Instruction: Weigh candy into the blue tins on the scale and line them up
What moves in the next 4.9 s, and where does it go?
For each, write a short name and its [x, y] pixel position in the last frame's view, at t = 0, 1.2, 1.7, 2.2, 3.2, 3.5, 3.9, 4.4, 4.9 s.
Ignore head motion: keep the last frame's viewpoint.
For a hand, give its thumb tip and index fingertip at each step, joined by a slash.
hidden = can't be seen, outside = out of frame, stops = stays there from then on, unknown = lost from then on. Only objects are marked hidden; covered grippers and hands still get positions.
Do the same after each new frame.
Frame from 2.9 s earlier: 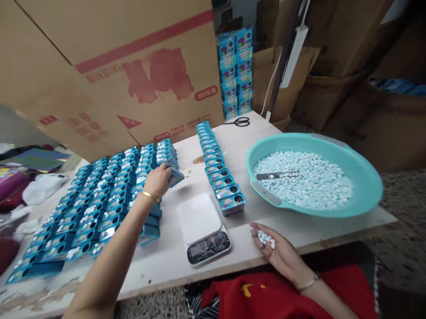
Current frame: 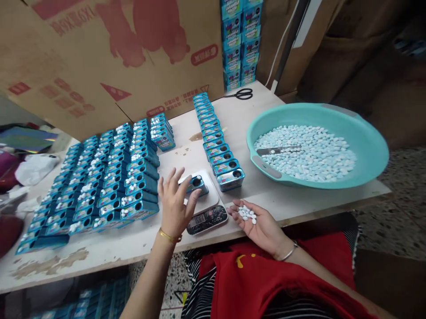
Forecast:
blue candy tin: [197, 186] [175, 106] [183, 112] stops
blue candy tin: [164, 139] [164, 139] [164, 139] [164, 141] [194, 184] stops
handful of white candies: [247, 214] hidden hidden [254, 214] [258, 233] [255, 231] [236, 212] [228, 203] [261, 229]
left hand: [202, 193]/[196, 176] [175, 105]/[174, 97] [171, 115]/[172, 111] [162, 142]/[163, 143] [250, 234]/[252, 229] [248, 232]/[249, 227] [227, 212]/[231, 212] [196, 179]/[199, 178] [253, 230]/[254, 227]

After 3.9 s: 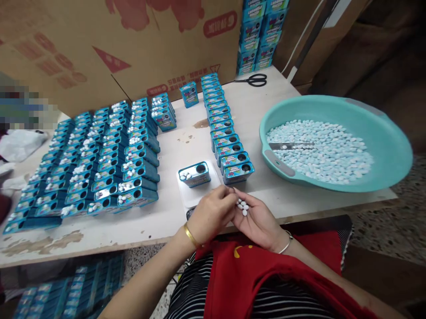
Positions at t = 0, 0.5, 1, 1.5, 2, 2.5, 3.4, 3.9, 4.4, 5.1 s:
blue candy tin: [195, 175] [195, 175] [195, 175] [195, 175] [195, 175] [195, 175] [183, 105] [189, 99] stops
blue candy tin: [165, 120] [165, 120] [165, 120] [165, 120] [165, 120] [165, 120] [164, 116] [164, 114] [179, 143] [199, 174]
handful of white candies: [243, 206] [236, 197] [266, 225] [261, 224] [244, 207] [263, 205] [259, 197] [260, 200] [262, 203] [269, 232]
left hand: [235, 206]/[238, 206] [204, 169]/[206, 168] [258, 225]/[258, 222] [254, 223]/[256, 223] [211, 170]/[212, 165] [198, 192]/[193, 172] [182, 106]/[179, 97] [171, 105]/[167, 99] [181, 143]/[175, 144] [264, 232]/[261, 228]
right hand: [233, 192]/[230, 189] [232, 185]/[221, 182] [253, 207]/[243, 202] [249, 208]/[247, 204] [238, 194]/[229, 191] [258, 197]/[252, 190] [256, 191]/[250, 189] unknown

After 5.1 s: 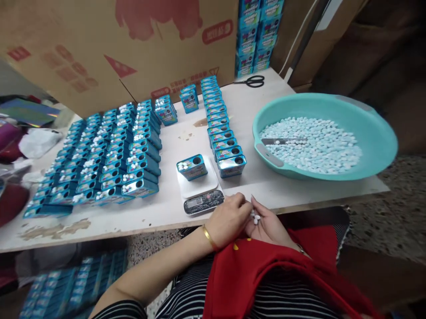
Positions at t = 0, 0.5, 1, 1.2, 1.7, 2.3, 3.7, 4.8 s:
blue candy tin: [192, 167] [192, 167] [192, 167] [192, 167] [192, 167] [192, 167] [192, 167] [183, 121]
handful of white candies: [256, 217] [251, 215] [231, 183] [241, 193] [255, 194] [256, 196] [251, 196] [244, 196]
left hand: [251, 217]/[249, 214] [241, 208]/[241, 208] [201, 159]/[202, 158] [190, 157]/[192, 154] [173, 170]/[176, 160] [185, 178]/[186, 163] [193, 168]/[193, 166] [181, 123]/[178, 115]
right hand: [246, 198]/[241, 198] [240, 199]/[240, 197] [225, 168]/[213, 163] [236, 179]/[227, 176] [254, 189]/[253, 186] [254, 189]/[252, 188] [250, 188]/[245, 188] [241, 186]/[236, 193]

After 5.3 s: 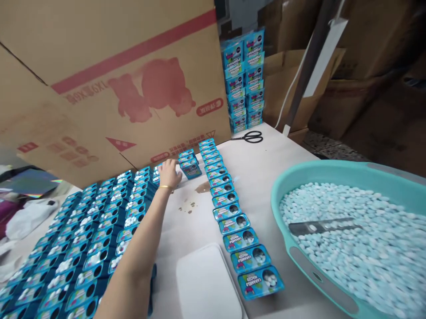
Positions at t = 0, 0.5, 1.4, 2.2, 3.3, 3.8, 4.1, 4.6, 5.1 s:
blue candy tin: [174, 177] [172, 191] [208, 289] [208, 289] [191, 227] [198, 175] stops
blue candy tin: [169, 177] [169, 177] [169, 177] [169, 177] [169, 177] [169, 176] [169, 175] [209, 278] [208, 287]
left hand: [180, 172]/[180, 163] [171, 194]/[170, 194] outside outside [189, 235]/[187, 220] [184, 172]/[181, 164] [168, 178]/[169, 175] [206, 285]/[198, 283] outside

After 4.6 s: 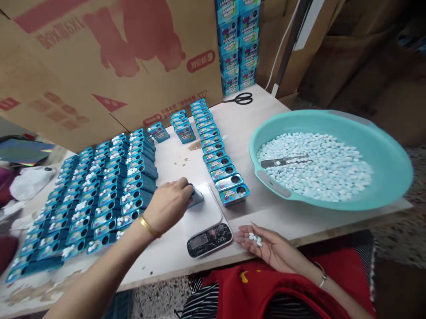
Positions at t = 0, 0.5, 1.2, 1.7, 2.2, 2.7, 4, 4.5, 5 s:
blue candy tin: [194, 196] [194, 203] stops
handful of white candies: [256, 238] hidden hidden [241, 232] [269, 239] [268, 239] [257, 255] stops
left hand: [191, 196]/[186, 197] [259, 264]/[259, 251] [247, 252]/[251, 245] [181, 207]/[184, 198] [167, 220]/[168, 211] [173, 217]/[173, 208] [259, 290]/[261, 282] [194, 218]/[175, 192] [160, 221]/[150, 208]
right hand: [248, 226]/[241, 229] [258, 234]/[244, 237] [244, 232]/[237, 231] [241, 221]/[234, 218] [265, 226]/[258, 227] [266, 227]/[258, 226] [252, 246]/[246, 242] stops

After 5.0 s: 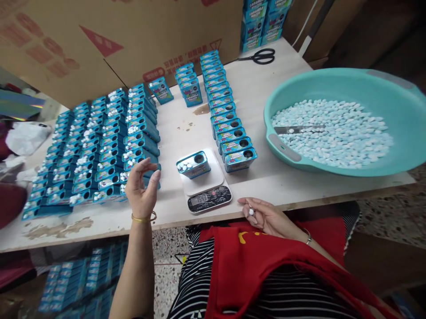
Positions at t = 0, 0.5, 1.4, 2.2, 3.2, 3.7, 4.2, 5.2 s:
blue candy tin: [193, 165] [193, 165] [193, 165] [193, 165] [178, 112] [185, 98] stops
blue candy tin: [161, 90] [161, 90] [161, 90] [161, 90] [161, 90] [155, 82] [158, 103] [193, 164]
handful of white candies: [251, 212] [251, 212] [247, 211] [251, 208] [246, 205] hidden hidden hidden
left hand: [160, 173]/[150, 160] [171, 177]/[166, 166] [201, 179]/[200, 175] [200, 175]/[197, 154] [180, 116]/[178, 105] [162, 80]/[158, 75] [159, 102]/[156, 103] [256, 216]/[257, 210]
right hand: [249, 200]/[240, 201] [248, 201]/[244, 205] [245, 198]/[238, 203] [248, 199]/[241, 201] [242, 193]/[233, 203] unknown

